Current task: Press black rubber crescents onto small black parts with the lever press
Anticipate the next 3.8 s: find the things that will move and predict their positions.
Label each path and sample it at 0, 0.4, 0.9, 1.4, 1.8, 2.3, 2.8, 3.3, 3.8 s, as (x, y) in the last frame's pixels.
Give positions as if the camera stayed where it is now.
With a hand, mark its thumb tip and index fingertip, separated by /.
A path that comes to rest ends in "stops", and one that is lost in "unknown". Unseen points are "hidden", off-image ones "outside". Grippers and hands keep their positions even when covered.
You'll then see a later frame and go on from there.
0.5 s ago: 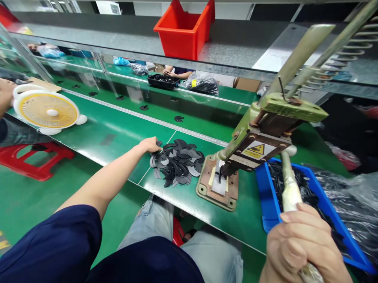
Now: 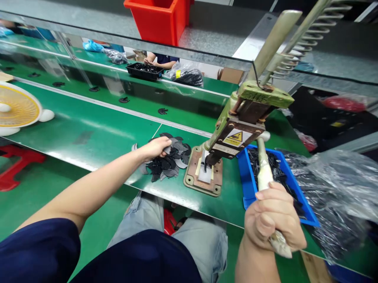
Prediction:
press lever handle: (266, 179) (265, 180) (265, 180) (363, 148) stops
black rubber crescent: (206, 163) (206, 163) (206, 163) (202, 167) (207, 189) (201, 188) (210, 190) (208, 185) (191, 176)
black rubber crescent: (167, 149) (199, 157) (199, 158) (194, 163) (194, 184) (192, 191) (204, 205) (203, 199) (191, 179)
left hand: (172, 141)/(169, 147) (202, 162)/(197, 161) (204, 164)/(198, 163) (201, 165)/(191, 165) (203, 189)/(194, 187) (201, 184)/(193, 180) (212, 196)/(192, 197) (212, 192)/(192, 193) (197, 175)/(193, 177)
right hand: (264, 214)/(259, 220) (262, 213)/(259, 221) (268, 215)/(258, 221) (253, 173)/(276, 159) (199, 186)/(202, 187) (204, 196)/(202, 191) (209, 204)/(209, 207) (218, 203)/(209, 196) (222, 194)/(217, 187)

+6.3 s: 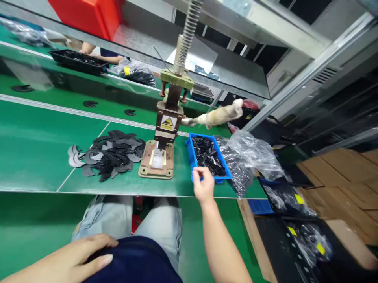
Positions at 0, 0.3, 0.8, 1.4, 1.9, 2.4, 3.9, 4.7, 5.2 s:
press lever handle: (217, 116) (217, 116) (217, 116) (217, 116) (217, 116) (217, 116) (219, 115) (185, 144) (185, 143)
small black plastic part: hidden hidden hidden (213, 157) (172, 167) (139, 179) (152, 150) (157, 147) (158, 149)
left hand: (110, 253)/(118, 241) (101, 186)/(96, 164) (123, 166)/(119, 146) (110, 161)/(101, 145) (113, 158)/(107, 146) (139, 187)/(145, 181) (154, 151)/(156, 152) (155, 152)/(159, 151) (132, 132)/(133, 129)
right hand: (195, 172)/(196, 170) (209, 169)/(214, 165) unknown

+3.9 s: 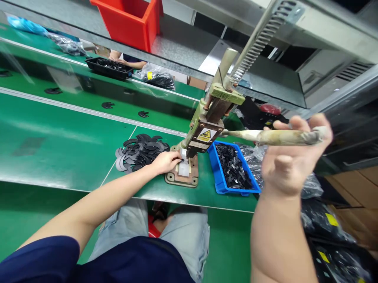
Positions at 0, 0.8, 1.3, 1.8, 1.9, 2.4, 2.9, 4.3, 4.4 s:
press lever handle: (278, 138) (228, 162) stops
black rubber crescent: hidden hidden (161, 136) (162, 136) (162, 137) (169, 132) (186, 153) (187, 157) (187, 157)
left hand: (180, 160)/(181, 160) (181, 160)/(184, 160) (156, 138)/(156, 135) (159, 142)/(159, 136) (159, 143)/(159, 137) (166, 132)/(164, 134) (183, 158)/(177, 155) unknown
right hand: (281, 159)/(312, 121) (222, 185)/(224, 193) (226, 185)/(224, 193) stops

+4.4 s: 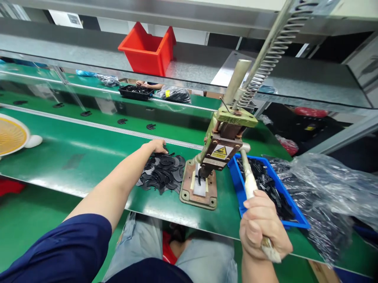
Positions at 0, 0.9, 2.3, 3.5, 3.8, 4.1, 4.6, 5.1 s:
press lever handle: (251, 187) (250, 187) (316, 160) stops
small black plastic part: hidden hidden (198, 183) (212, 216) (212, 217) (214, 223) (202, 210) hidden
black rubber crescent: (200, 177) (200, 177) (193, 184) (217, 222) (216, 225) (212, 229) (190, 205) (171, 134)
black rubber crescent: hidden (192, 168) (187, 181) (199, 209) (200, 215) (198, 218) (187, 208) (171, 134)
right hand: (251, 218)/(248, 229) (250, 219)/(249, 230) (245, 185)/(260, 174) (213, 217)/(213, 212) (207, 217)/(208, 214) (206, 219)/(206, 217) (198, 214)/(199, 206) (220, 206)/(220, 204)

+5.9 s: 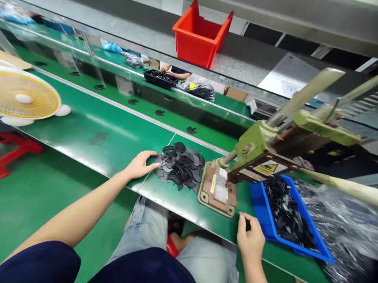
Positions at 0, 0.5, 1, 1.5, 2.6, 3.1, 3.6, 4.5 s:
press lever handle: (343, 186) (343, 186) (343, 186) (343, 186) (343, 186) (343, 186) outside (289, 209)
small black plastic part: hidden hidden hidden (296, 218) (226, 244) (218, 240) (219, 183) (222, 185)
left hand: (158, 164)/(157, 154) (159, 175)/(160, 160) (155, 173)/(154, 170) (156, 171)/(154, 165) (222, 249)/(231, 240) (224, 253)/(218, 241) (219, 183)/(219, 182) (193, 182)/(195, 177)
right hand: (242, 217)/(240, 215) (238, 215)/(238, 214) (242, 223)/(239, 220) (294, 218)/(299, 218) (230, 251)/(235, 248) (223, 249)/(223, 242) outside (294, 246)/(290, 251)

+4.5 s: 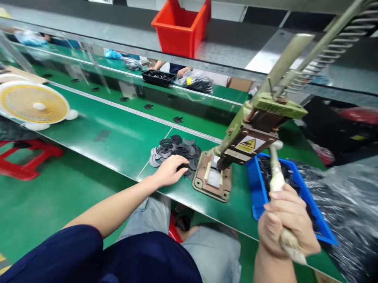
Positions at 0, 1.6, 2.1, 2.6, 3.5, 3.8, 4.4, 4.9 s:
black rubber crescent: (184, 167) (213, 163) (213, 164) (214, 164) (216, 169) stops
black rubber crescent: hidden hidden hidden hidden (194, 135) (190, 155) (201, 165) (210, 161)
left hand: (185, 167)/(188, 163) (215, 169)/(213, 167) (218, 171)/(214, 167) (217, 171)/(214, 168) (190, 140)/(193, 135) (189, 159)/(191, 159) (204, 171)/(196, 171) (213, 167)/(209, 166)
right hand: (268, 211)/(267, 217) (275, 215)/(268, 221) (272, 213)/(268, 221) stops

